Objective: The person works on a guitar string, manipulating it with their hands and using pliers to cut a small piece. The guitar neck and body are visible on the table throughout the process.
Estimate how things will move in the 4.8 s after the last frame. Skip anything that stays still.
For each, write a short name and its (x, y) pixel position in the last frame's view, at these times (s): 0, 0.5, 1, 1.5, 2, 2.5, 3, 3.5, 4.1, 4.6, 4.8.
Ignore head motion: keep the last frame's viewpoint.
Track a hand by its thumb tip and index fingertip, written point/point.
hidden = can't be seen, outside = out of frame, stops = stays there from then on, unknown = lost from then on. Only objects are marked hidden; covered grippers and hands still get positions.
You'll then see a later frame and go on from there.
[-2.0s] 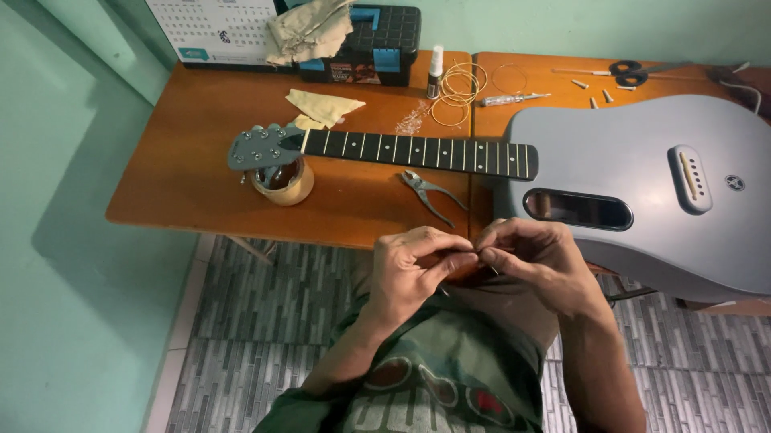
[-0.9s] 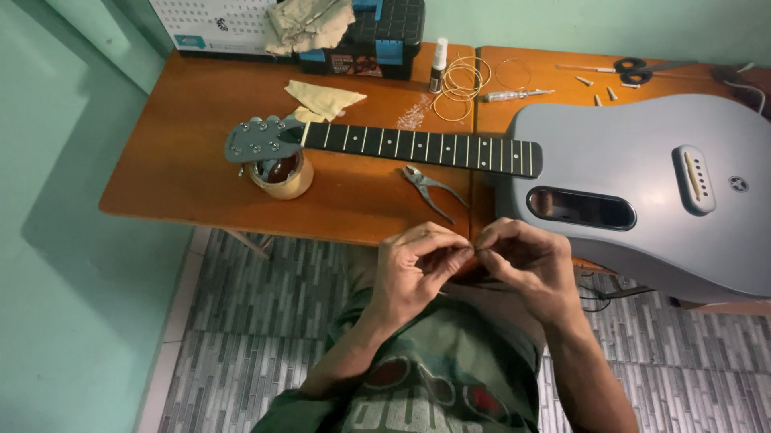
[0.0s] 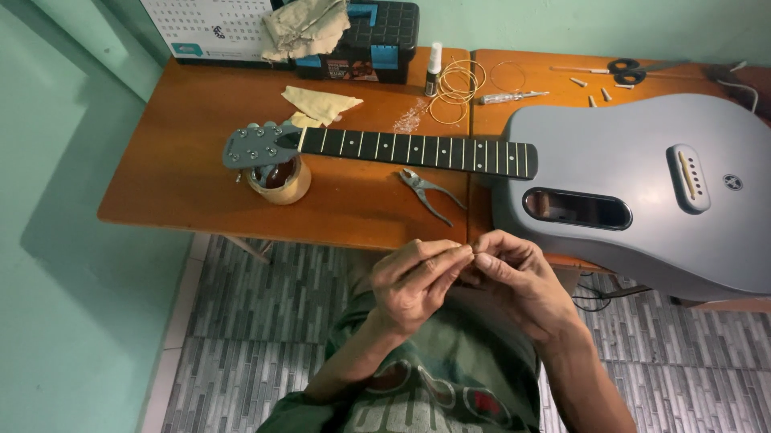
left hand: (467, 254)/(471, 248) (470, 245)/(480, 238) (460, 258)/(478, 239) (466, 253)/(468, 266) (471, 257)/(474, 261) (464, 250)/(465, 253) (482, 255)/(481, 258) (483, 273)/(481, 274) (487, 274)/(479, 271) (473, 272)/(474, 266) (477, 273)/(473, 265)
right hand: (472, 255)/(470, 253) (486, 245)/(486, 245) (493, 238)/(487, 236) (467, 261)/(480, 232) (481, 270)/(473, 276) (478, 268)/(482, 251) (490, 257)/(484, 250) (486, 271)/(484, 273) (489, 273)/(488, 270) (480, 272)/(483, 274) (483, 270)/(483, 273)

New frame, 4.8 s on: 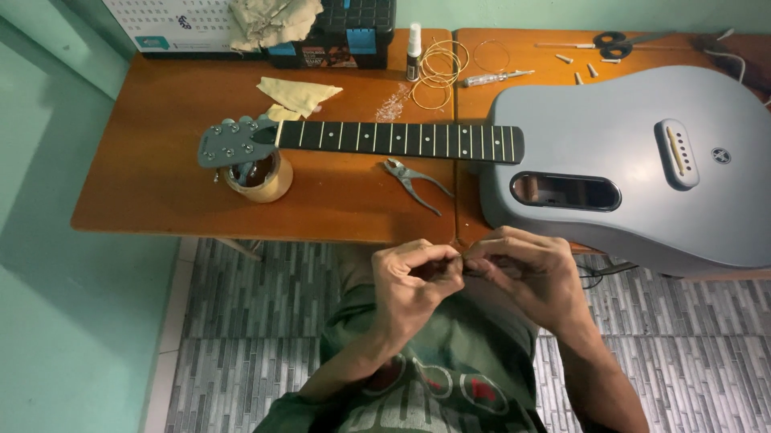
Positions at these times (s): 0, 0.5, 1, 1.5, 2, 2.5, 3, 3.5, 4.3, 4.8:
left hand: (465, 266)/(459, 257) (462, 259)/(462, 261) (460, 253)/(459, 252) (462, 257)/(458, 256) (466, 256)/(470, 256) (468, 259)/(471, 258) (464, 251)/(472, 242) (458, 252)/(464, 246) stops
right hand: (470, 262)/(470, 266) (470, 260)/(469, 257) (470, 255)/(464, 252) (467, 255)/(469, 274) (476, 252)/(477, 252) (482, 248)/(482, 247) (478, 254)/(479, 252) (471, 256)/(472, 251) (476, 254)/(476, 248) (472, 258)/(470, 252)

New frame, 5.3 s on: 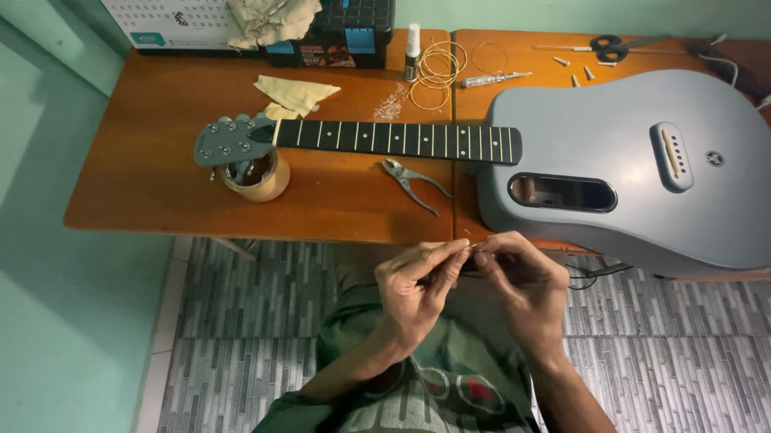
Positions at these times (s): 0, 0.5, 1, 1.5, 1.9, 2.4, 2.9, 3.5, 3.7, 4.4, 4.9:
thin coiled guitar string: (471, 249) (479, 250) (479, 257) (475, 267) (476, 267) (482, 301) (478, 276) (477, 256) (476, 255) (473, 267) (470, 264)
left hand: (465, 256)/(467, 242) (470, 253)/(477, 252) (466, 257)/(475, 255) (468, 265)/(472, 268) (468, 268)/(476, 256) (475, 280)/(484, 289) (478, 259)/(488, 272) (473, 253)/(475, 247) (471, 260)/(472, 250) (478, 257)/(479, 256) (473, 256)/(471, 250)
right hand: (475, 259)/(478, 253) (493, 248)/(492, 247) (493, 251)/(499, 247) (490, 260)/(490, 253) (488, 257)/(486, 254) (484, 274)/(479, 278) (485, 263)/(487, 253) (476, 256)/(484, 249) (479, 258)/(481, 254) (473, 259)/(478, 254) (469, 259)/(475, 260)

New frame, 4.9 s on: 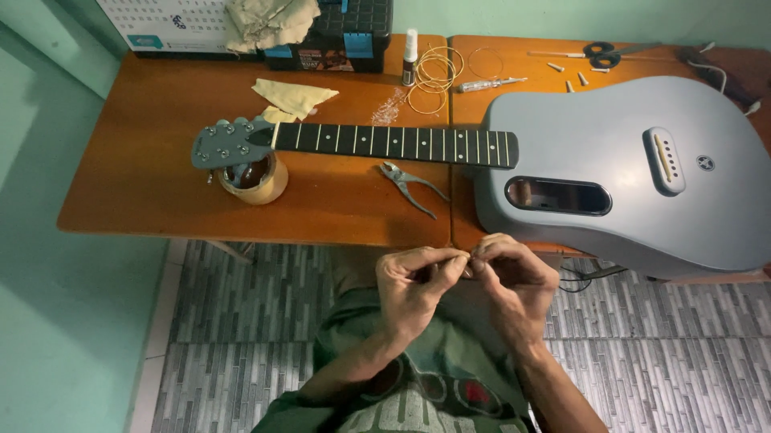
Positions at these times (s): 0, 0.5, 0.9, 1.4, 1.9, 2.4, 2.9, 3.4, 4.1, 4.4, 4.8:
thin coiled guitar string: (469, 265) (467, 263) (477, 266) (466, 259) (467, 269) (462, 287) (464, 283) (464, 286) (475, 271) stops
left hand: (472, 256)/(469, 250) (467, 262)/(467, 255) (478, 266)/(476, 260) (467, 258)/(464, 253) (462, 260)/(464, 259) (468, 267)/(469, 272) (468, 274)/(465, 271) (467, 277)/(467, 273) (467, 268)/(471, 264) (466, 259)/(469, 260) (462, 256)/(466, 250)
right hand: (467, 259)/(474, 260) (467, 264)/(475, 260) (481, 264)/(479, 263) (465, 262)/(470, 258) (473, 262)/(479, 259) (477, 271)/(477, 267) (476, 276)/(476, 276) (484, 284)/(480, 288) (485, 267)/(493, 261) (483, 269)/(488, 252) (501, 266)/(485, 262)

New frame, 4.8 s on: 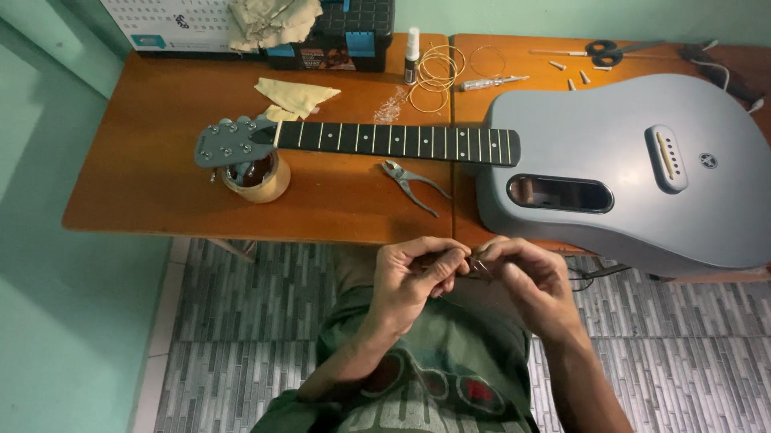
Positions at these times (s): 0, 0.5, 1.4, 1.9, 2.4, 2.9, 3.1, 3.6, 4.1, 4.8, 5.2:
thin coiled guitar string: (477, 263) (479, 257) (473, 256) (482, 261) (469, 251) (482, 252) (485, 257) (479, 256) (482, 259) (480, 253) (482, 247)
left hand: (462, 254)/(466, 248) (472, 256)/(475, 254) (465, 253)/(470, 256) (484, 263)/(483, 259) (456, 255)/(459, 246) (475, 258)/(477, 256) (483, 259)/(484, 256) (475, 256)/(475, 254) (480, 260)/(476, 256) (474, 253)/(475, 249) (470, 253)/(480, 241)
right hand: (501, 264)/(486, 259) (481, 259)/(482, 258) (488, 258)/(482, 261) (488, 277)/(483, 272) (470, 281)/(464, 262) (481, 263)/(481, 266) (489, 271)/(482, 268) (487, 259)/(484, 253) (487, 264)/(487, 253) (488, 265)/(496, 246) (483, 255)/(504, 238)

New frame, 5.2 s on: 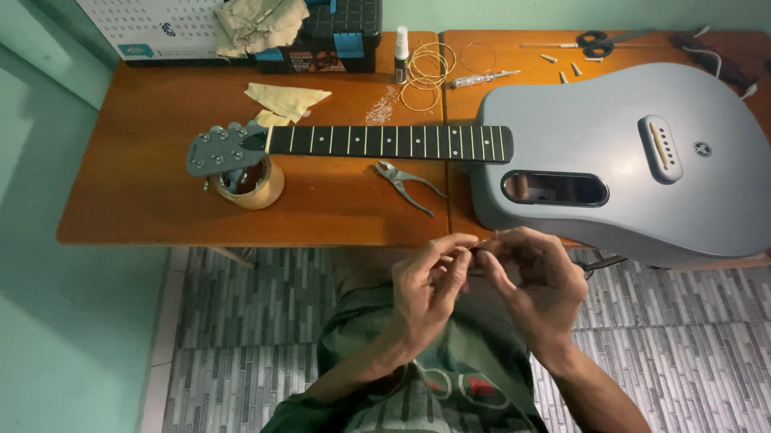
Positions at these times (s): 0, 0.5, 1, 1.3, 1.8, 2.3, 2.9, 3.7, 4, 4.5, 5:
thin coiled guitar string: (477, 247) (480, 255) (472, 251) (464, 254) (465, 260) (481, 269) (470, 274) (480, 282) (484, 283) (483, 293) (477, 273)
left hand: (465, 254)/(474, 241) (480, 272)/(478, 248) (473, 257)/(473, 251) (467, 259)/(465, 260) (467, 262)/(468, 268) (477, 272)/(478, 272) (471, 261)/(476, 240) (475, 277)/(479, 278) (473, 276)/(483, 278) (472, 269)/(480, 271) (471, 269)/(477, 267)
right hand: (478, 255)/(498, 237) (481, 250)/(500, 249) (476, 259)/(490, 253) (476, 268)/(472, 271) (480, 300)/(469, 299) (499, 285)/(496, 260) (501, 253)/(479, 266) (486, 273)/(483, 272) (489, 271)/(487, 266) (484, 269)/(480, 267) (485, 274)/(486, 270)

